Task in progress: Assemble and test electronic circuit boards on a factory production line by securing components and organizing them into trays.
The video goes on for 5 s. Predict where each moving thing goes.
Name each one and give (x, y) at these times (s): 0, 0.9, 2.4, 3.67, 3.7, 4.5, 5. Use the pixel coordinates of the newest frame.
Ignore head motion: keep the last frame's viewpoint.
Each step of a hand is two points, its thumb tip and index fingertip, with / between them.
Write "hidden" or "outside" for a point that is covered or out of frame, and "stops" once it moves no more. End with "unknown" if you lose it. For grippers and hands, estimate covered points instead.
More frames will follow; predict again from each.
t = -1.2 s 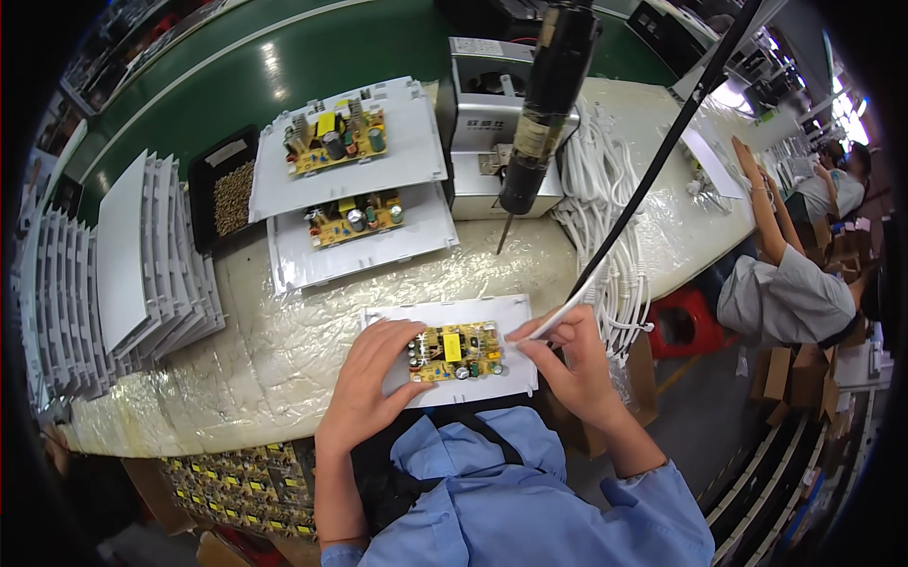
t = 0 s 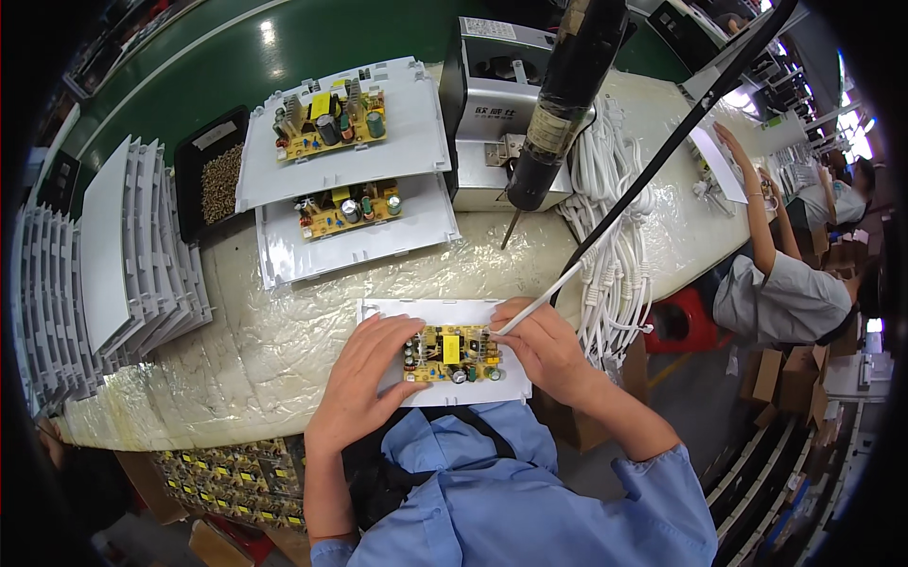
white panel with mounted yellow circuit board: (450, 353) (496, 383) (720, 155) stops
white cable: (558, 285) (584, 289) hidden hidden hidden hidden hidden
white plastic panel: hidden hidden hidden (302, 359) (306, 361) (339, 319) (343, 317)
left hand: (426, 389)/(419, 326) (367, 376)/(337, 317) (302, 347)/(284, 326) (414, 399)/(398, 360) (429, 394)/(411, 352) (273, 438)/(261, 436) (281, 437)/(267, 430)
right hand: (502, 338)/(499, 324) (527, 368)/(532, 360) (729, 200)/(730, 180) (448, 336)/(437, 323) (452, 336)/(443, 319) (453, 352)/(431, 342) (457, 346)/(435, 340)

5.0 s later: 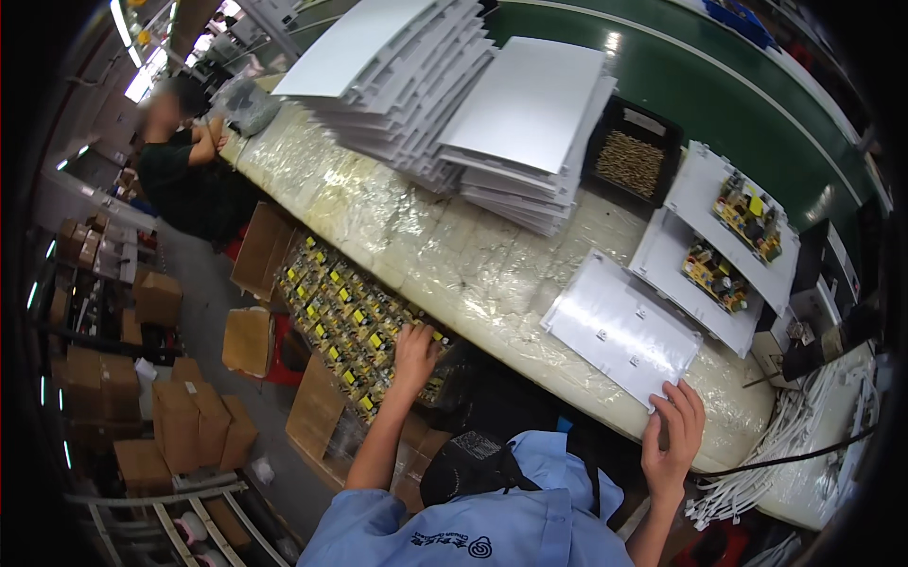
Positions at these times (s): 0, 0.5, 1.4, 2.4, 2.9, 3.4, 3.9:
white plastic panel: (623, 330) (624, 350) (636, 360) (659, 368) (668, 374) stops
yellow circuit board: (430, 339) (397, 325) (636, 366) (657, 368) (668, 375) (676, 370) (676, 372)
black electric screwdriver: (830, 344) (830, 344) (830, 344) (830, 344) hidden (845, 423) (811, 421)
left hand: (433, 346)/(430, 331) (380, 353)/(378, 320) (601, 390)/(631, 329) (620, 386)/(652, 330) (630, 392)/(666, 338) (640, 388)/(677, 332) (639, 388)/(677, 334)
right hand: (661, 419)/(658, 403) (662, 434)/(661, 420) (658, 410)/(665, 393) (832, 367)/(856, 347) unknown

